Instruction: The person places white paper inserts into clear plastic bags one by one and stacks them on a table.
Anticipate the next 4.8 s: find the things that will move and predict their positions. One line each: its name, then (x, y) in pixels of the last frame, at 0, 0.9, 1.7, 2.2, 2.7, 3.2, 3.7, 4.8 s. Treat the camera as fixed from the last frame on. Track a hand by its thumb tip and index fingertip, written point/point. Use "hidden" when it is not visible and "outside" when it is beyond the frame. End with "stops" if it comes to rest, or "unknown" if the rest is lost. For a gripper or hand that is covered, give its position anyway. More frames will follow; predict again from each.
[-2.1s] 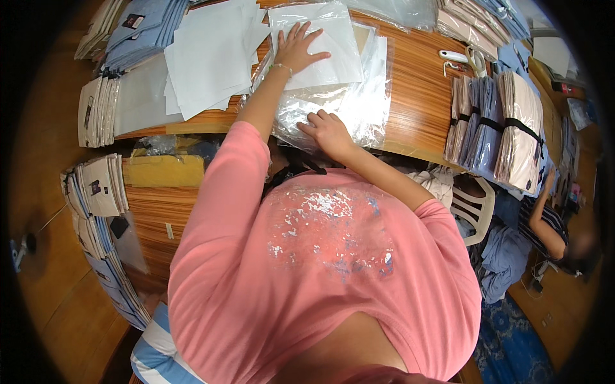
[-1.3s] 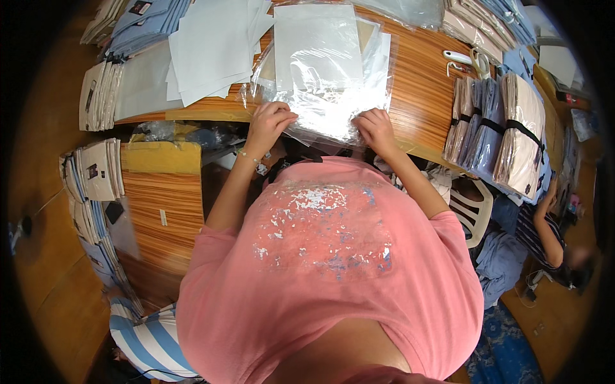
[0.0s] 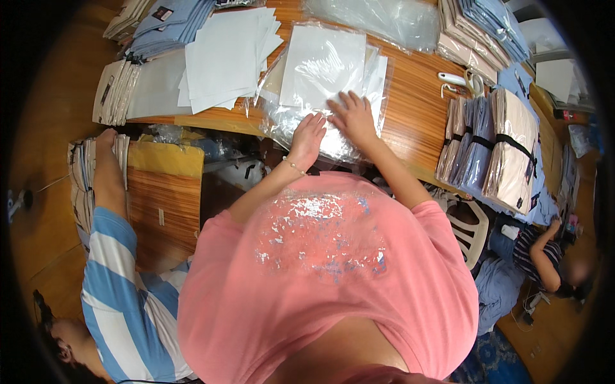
white paper insert: (323, 67) (318, 85) (235, 62) (220, 56) stops
clear plastic bag: (321, 86) (317, 94) (366, 6) (371, 15) (401, 29) stops
clear bag with tan-backed white insert: (274, 84) (274, 84) (274, 84) (274, 84) (326, 82) (322, 77) (338, 43) (328, 69)
left hand: (315, 120)/(313, 114) (294, 125)/(297, 111) (214, 91)/(213, 80) (247, 87)/(215, 75) (321, 105)/(324, 87) (335, 84)/(335, 66) (313, 64)/(302, 40) (344, 89)/(349, 67)
right hand: (328, 120)/(330, 102) (363, 72)/(366, 65) (415, 35)/(415, 33) (440, 41)/(434, 42) (334, 115)/(329, 98) (330, 125)/(327, 115) (370, 78)/(367, 78) (346, 108)/(343, 105)

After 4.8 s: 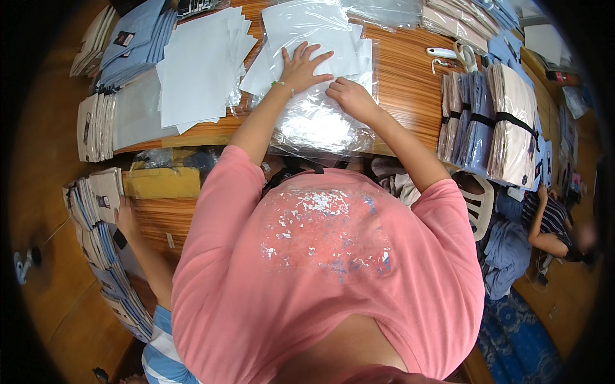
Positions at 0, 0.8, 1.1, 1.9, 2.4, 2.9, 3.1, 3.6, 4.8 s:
clear bag with tan-backed white insert: (311, 60) (327, 71) (320, 75) (320, 77) (325, 81) (330, 84) (330, 88) (323, 88) (319, 77)
left hand: (331, 78)/(332, 54) (314, 74)/(319, 66) (302, 89)/(311, 86) (303, 92)/(313, 88) (308, 82)/(314, 87) (303, 93)/(311, 90) (306, 126)/(310, 121) (304, 139)/(303, 133) (293, 107)/(294, 101)
right hand: (337, 99)/(333, 96) (340, 127)/(341, 112) (300, 116)/(300, 101) (304, 110)/(304, 110) (309, 122)/(307, 119) (317, 136)/(308, 129) (316, 135)/(309, 130) (314, 104)/(308, 91) (311, 91)/(304, 71)

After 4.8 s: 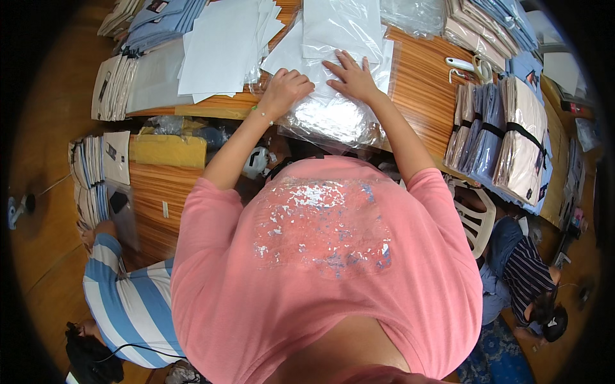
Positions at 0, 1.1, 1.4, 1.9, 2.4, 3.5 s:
left hand: (309, 93)/(310, 87) (335, 62)/(348, 52) (369, 68)/(384, 61) (351, 75)/(365, 71) (351, 75)/(365, 68) unknown
right hand: (329, 82)/(324, 62) (341, 106)/(334, 99) (350, 108)/(345, 103) (333, 101)/(336, 97) (331, 101)/(329, 98) (323, 101)/(322, 97)

